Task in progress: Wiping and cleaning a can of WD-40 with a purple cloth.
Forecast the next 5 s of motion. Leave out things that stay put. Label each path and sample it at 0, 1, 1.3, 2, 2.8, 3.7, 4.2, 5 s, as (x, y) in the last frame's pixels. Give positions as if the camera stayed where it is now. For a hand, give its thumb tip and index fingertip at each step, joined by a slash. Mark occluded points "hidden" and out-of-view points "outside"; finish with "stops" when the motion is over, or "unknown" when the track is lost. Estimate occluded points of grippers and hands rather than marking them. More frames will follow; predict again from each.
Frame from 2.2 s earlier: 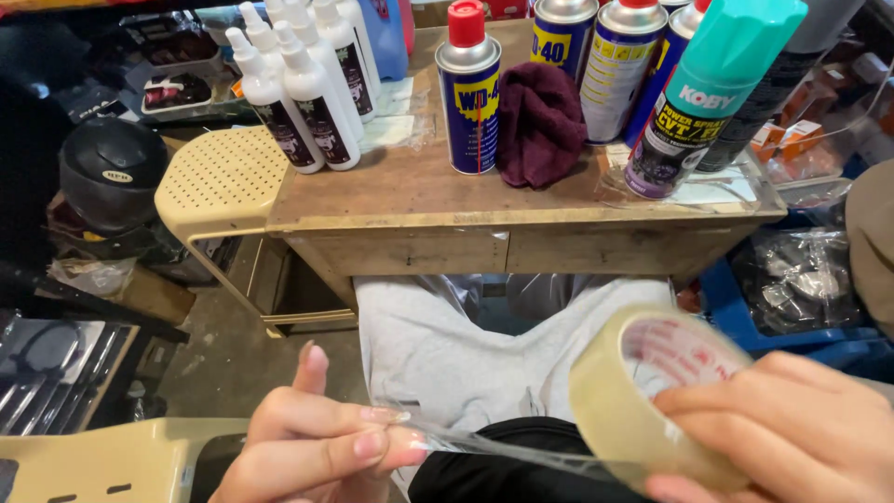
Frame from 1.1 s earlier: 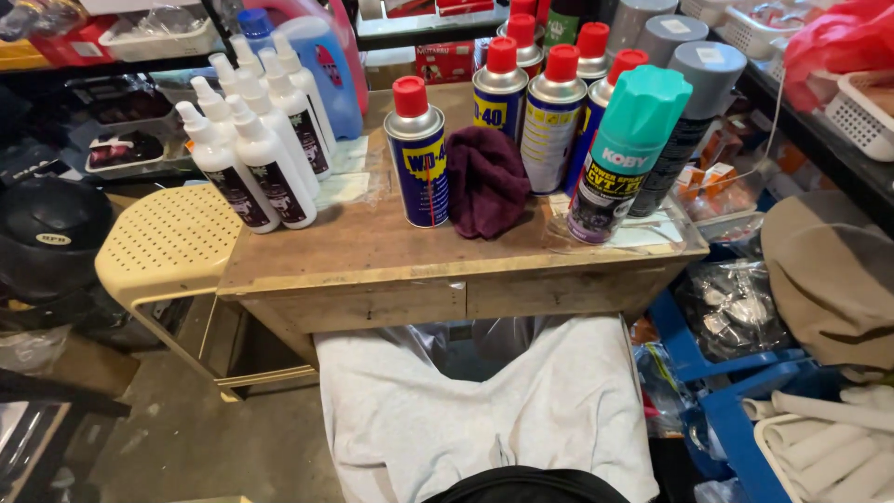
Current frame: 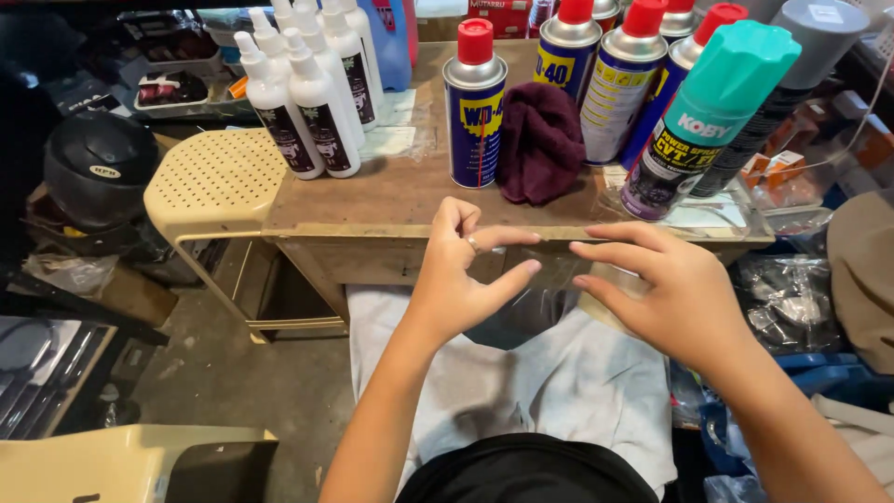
roll of clear packing tape: (615, 291) (578, 268) (609, 236) (600, 300) (577, 303) (616, 372) hidden hidden
strip of clear tape: (538, 272) (508, 258) (504, 252) (412, 178) (516, 282) (520, 231) (520, 242) (519, 256)
left hand: (532, 272)/(532, 242) (526, 246)/(515, 241) (534, 238)/(521, 240) (431, 219)/(404, 173) (544, 366)/(484, 256) (479, 286)/(500, 206) (423, 282)/(426, 214) (500, 293)/(515, 240)
right hand: (584, 287)/(579, 251) (546, 256)/(545, 256) (542, 248)/(550, 253) (580, 294)/(578, 263) (548, 311)/(579, 225) (660, 352)/(686, 337) unknown

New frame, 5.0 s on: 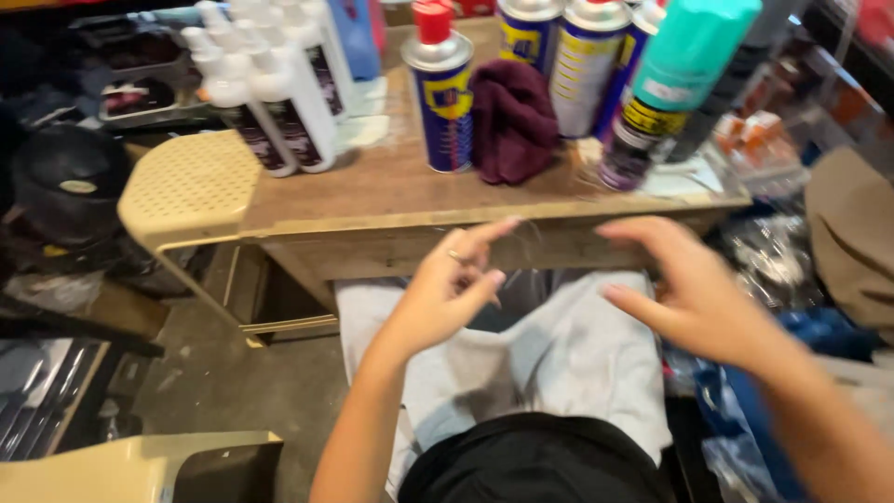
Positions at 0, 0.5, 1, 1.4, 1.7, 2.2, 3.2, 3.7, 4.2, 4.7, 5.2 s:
strip of clear tape: (514, 238) (495, 237) (464, 170) (462, 138) (462, 138) (460, 137) (457, 145) stops
left hand: (497, 277)/(509, 222) (472, 272)/(478, 239) (444, 170)/(426, 136) (445, 139)/(424, 109) (439, 129)/(419, 131) (450, 133)/(417, 128) (461, 154)/(415, 142) (461, 162)/(421, 123) stops
right hand: (616, 291)/(611, 230) (512, 246)/(513, 233) (493, 186)/(495, 176) (488, 137)/(493, 133) (484, 131)/(493, 126) (485, 132)/(491, 128) (482, 135)/(495, 130) stops

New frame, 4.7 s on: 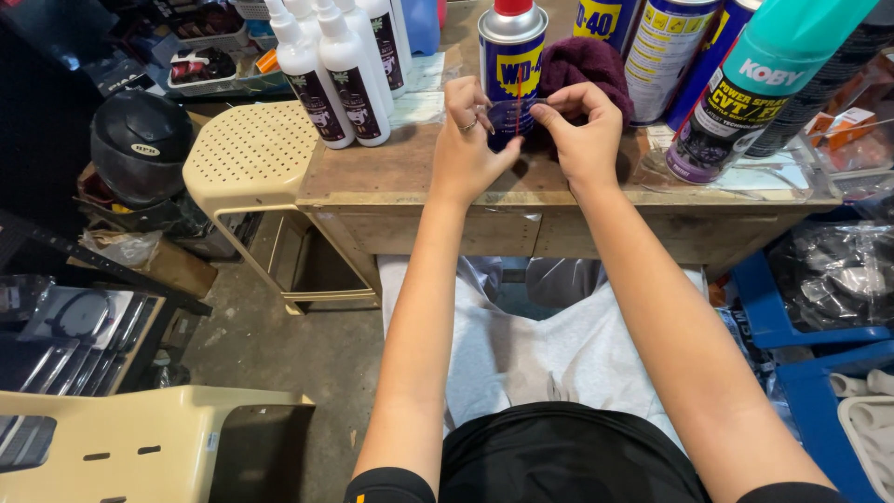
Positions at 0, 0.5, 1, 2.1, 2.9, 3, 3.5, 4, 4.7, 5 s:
strip of clear tape: (508, 117) (509, 117) (510, 115) (509, 115) (507, 107) (506, 107) (502, 108) (504, 106) stops
left hand: (516, 138)/(478, 97) (512, 135)/(478, 96) (512, 135)/(478, 97) (512, 137)/(473, 94) (507, 132)/(471, 87) (509, 134)/(470, 86) (508, 129)/(466, 81) (510, 130)/(463, 82) stops
right hand: (536, 111)/(550, 103) (535, 112)/(550, 104) (535, 111)/(549, 107) (533, 111)/(545, 106) (532, 90)/(541, 104) (528, 93)/(539, 102) (523, 93)/(542, 88) (558, 86)/(559, 77) (523, 106)/(554, 85) (533, 100)/(555, 91)

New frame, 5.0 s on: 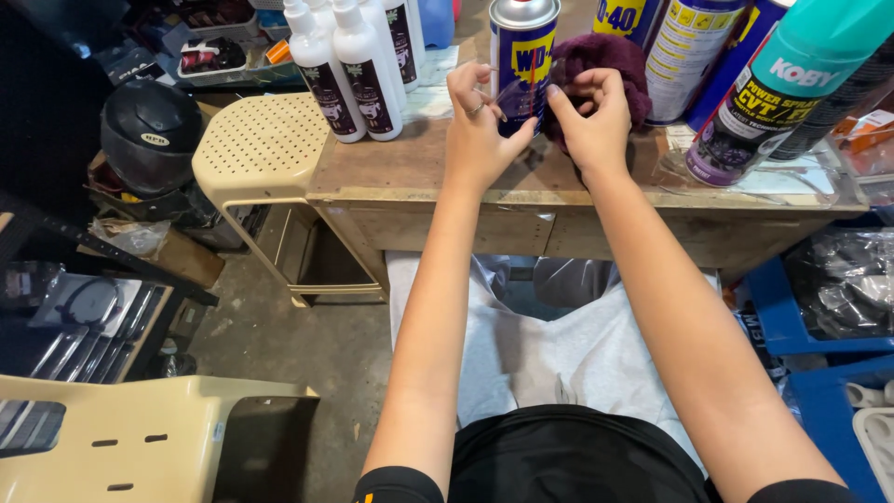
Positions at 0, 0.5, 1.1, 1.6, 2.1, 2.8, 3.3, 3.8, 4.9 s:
blue and yellow WD-40 can with red cap: (524, 59) (524, 59) (524, 59) (524, 59) (524, 64) (522, 60) (526, 56) (521, 64) (501, 72)
left hand: (529, 120)/(479, 69) (517, 102)/(469, 65) (541, 131)/(469, 59) (540, 119)/(467, 55) (522, 104)/(495, 60) (527, 103)/(496, 66) (532, 103)/(501, 69) (540, 106)/(507, 73) (462, 60)/(477, 63)
right hand: (554, 93)/(577, 84) (554, 97)/(577, 86) (578, 81)/(572, 80) (577, 83)/(589, 68) (561, 111)/(554, 82) (552, 125)/(549, 73) (545, 131)/(546, 77) (521, 141)/(543, 80) (525, 128)/(535, 97)

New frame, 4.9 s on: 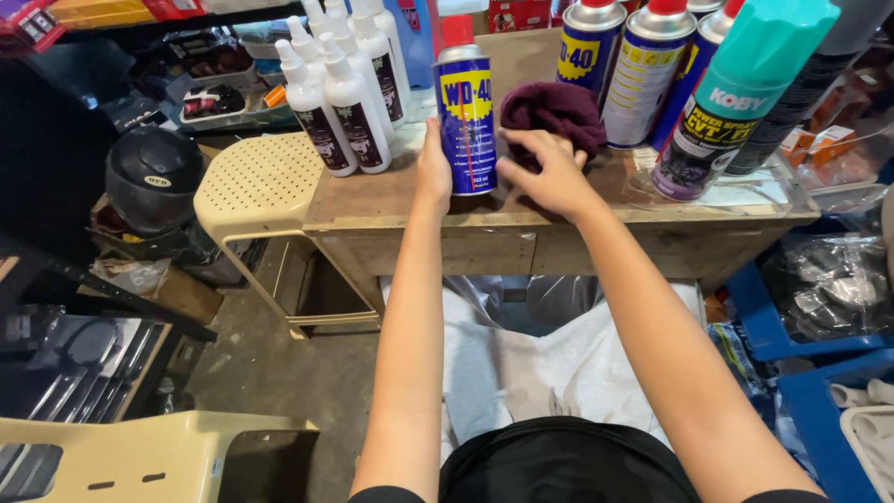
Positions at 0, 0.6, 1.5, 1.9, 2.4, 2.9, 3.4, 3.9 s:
blue and yellow WD-40 can with red cap: (465, 119) (476, 131) (486, 123) (481, 125) (477, 128) stops
left hand: (432, 109)/(448, 110) (445, 100)/(474, 115) (492, 128)/(489, 143) (490, 130)/(488, 144) (480, 126)/(484, 151) (478, 121)/(487, 147) (466, 126)/(487, 140) (467, 128)/(487, 140)
right hand: (495, 165)/(503, 137) (508, 119)/(486, 110) (480, 127)/(485, 125) (486, 131)/(482, 132) (486, 170)/(485, 124) (479, 184)/(489, 126) (488, 164)/(489, 124) (478, 173)/(491, 129)

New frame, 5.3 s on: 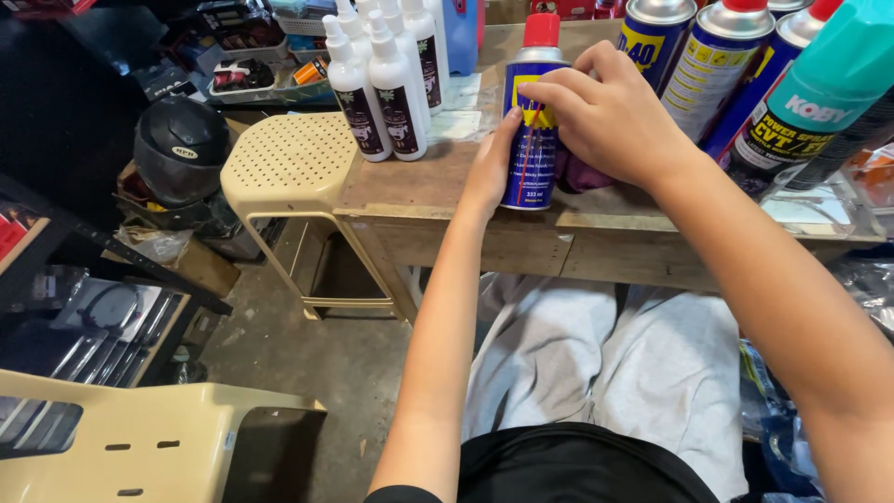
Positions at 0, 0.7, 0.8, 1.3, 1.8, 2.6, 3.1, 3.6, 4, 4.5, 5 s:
blue and yellow WD-40 can with red cap: (534, 126) (533, 127) (533, 125) (530, 121) (530, 139) (538, 151) (537, 154) (537, 152) (537, 152) (538, 156) (496, 154)
left hand: (512, 113)/(541, 129) (516, 128)/(533, 138) (515, 127)/(533, 137) (517, 122)/(527, 120) (535, 119)/(523, 119) (575, 104)/(540, 135) (560, 119)/(540, 137) (519, 114)/(531, 145) (509, 108)/(522, 139) (516, 117)/(536, 131) (454, 129)/(491, 121)
right hand: (564, 105)/(528, 84) (538, 98)/(552, 32) (536, 97)/(554, 30) (534, 129)/(560, 72) (530, 134)/(554, 84) (539, 131)/(547, 119) (538, 121)/(546, 122) (547, 112)/(550, 126) (558, 117)/(545, 119) (559, 150)/(562, 145) (547, 156)/(543, 129)

